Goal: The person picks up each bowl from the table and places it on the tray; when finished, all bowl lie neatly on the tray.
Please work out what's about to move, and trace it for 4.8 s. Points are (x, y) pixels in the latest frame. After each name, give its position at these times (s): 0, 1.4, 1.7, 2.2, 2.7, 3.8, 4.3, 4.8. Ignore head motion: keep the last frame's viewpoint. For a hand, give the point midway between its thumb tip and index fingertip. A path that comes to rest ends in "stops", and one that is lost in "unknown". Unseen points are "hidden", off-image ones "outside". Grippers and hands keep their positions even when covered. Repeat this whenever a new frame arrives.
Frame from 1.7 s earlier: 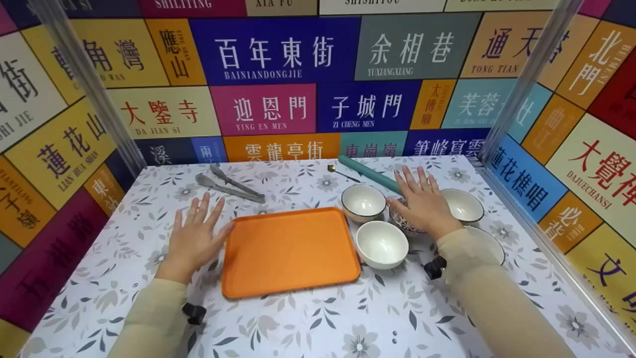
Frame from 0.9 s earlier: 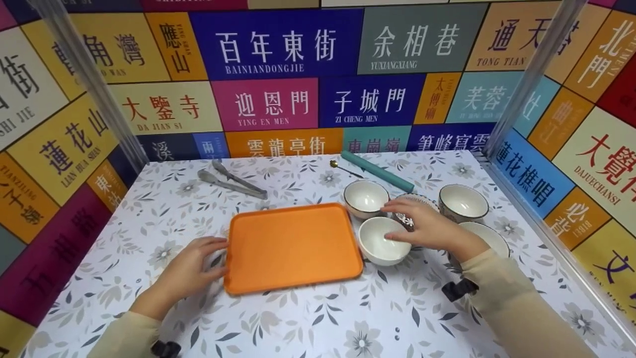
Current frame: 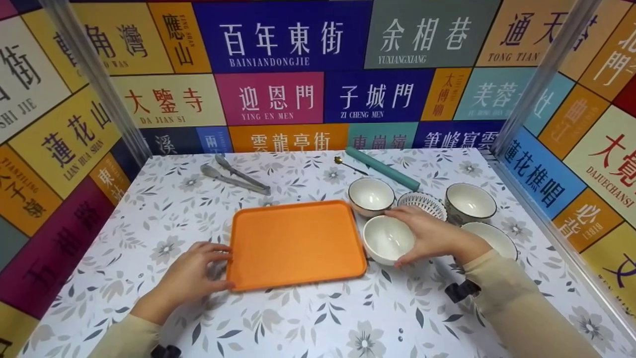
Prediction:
plain white bowl: (389, 240) (321, 230) (299, 227) (266, 219) (248, 213) stops
right hand: (396, 233) (329, 225) (306, 221) (276, 213) (256, 208) (273, 205) (315, 205) (349, 197)

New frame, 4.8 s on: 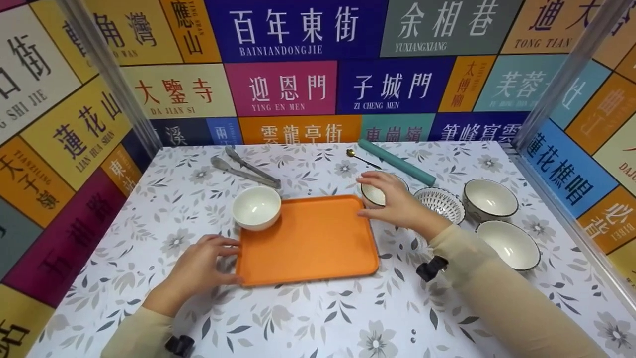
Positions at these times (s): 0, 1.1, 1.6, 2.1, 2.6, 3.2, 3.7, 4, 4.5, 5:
white bowl with thin dark rim: (382, 193) (384, 192) (384, 190) (386, 190) (372, 202) (335, 229) (300, 245) (280, 250) (265, 256) (262, 257)
right hand: (362, 193) (391, 184) (393, 186) (393, 184) (380, 196) (341, 223) (308, 238) (290, 244) (274, 249) (271, 249)

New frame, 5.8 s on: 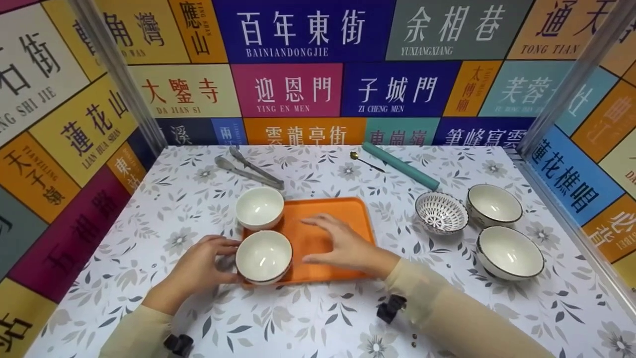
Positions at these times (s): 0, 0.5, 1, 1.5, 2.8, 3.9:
black-and-white patterned bowl: (441, 213) (441, 213) (441, 213) (441, 210) (439, 212) (385, 214)
right hand: (307, 234) (356, 228) (397, 213) (428, 203) (445, 208) (391, 209)

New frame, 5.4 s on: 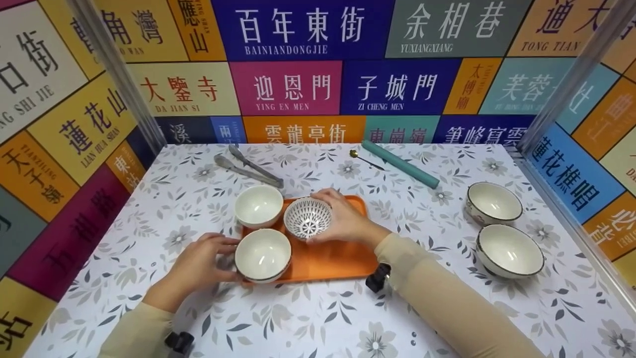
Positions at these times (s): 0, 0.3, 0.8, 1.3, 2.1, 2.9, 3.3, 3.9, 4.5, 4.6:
cream bowl with dark rim: (510, 252) (510, 252) (510, 252) (510, 252) (510, 252) (510, 252) (510, 252) (510, 251) (494, 251) (489, 251)
right hand: (314, 213) (313, 214) (322, 213) (354, 218) (404, 218) (470, 226) (503, 232) (510, 243) (494, 243) (488, 242)

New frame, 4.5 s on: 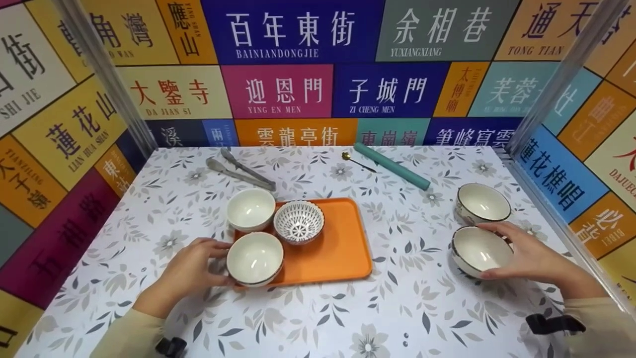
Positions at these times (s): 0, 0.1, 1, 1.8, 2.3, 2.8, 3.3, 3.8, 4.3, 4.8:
cream bowl with dark rim: (483, 252) (478, 251) (408, 247) (363, 244) (349, 248) stops
right hand: (484, 244) (478, 243) (410, 240) (365, 238) (352, 243) (350, 243) (372, 224) (416, 207) (453, 196) (473, 195)

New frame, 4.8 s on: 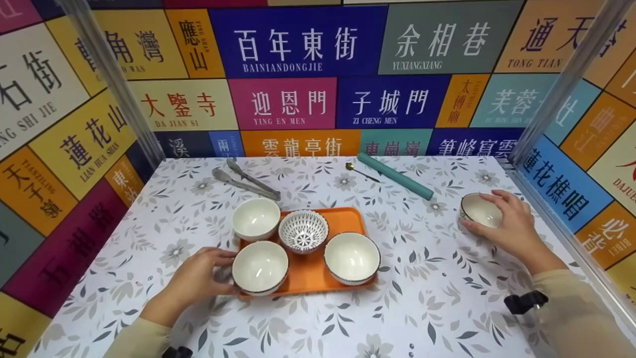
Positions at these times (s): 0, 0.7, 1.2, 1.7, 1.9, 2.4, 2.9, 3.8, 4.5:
dark-rimmed bowl with floral outside: (486, 214) (487, 214) (486, 214) (484, 216) (477, 214) (425, 217) (381, 210) (349, 209) (348, 209)
right hand: (476, 204) (492, 202) (493, 206) (489, 208) (480, 207) (429, 210) (386, 204) (355, 202) (355, 204)

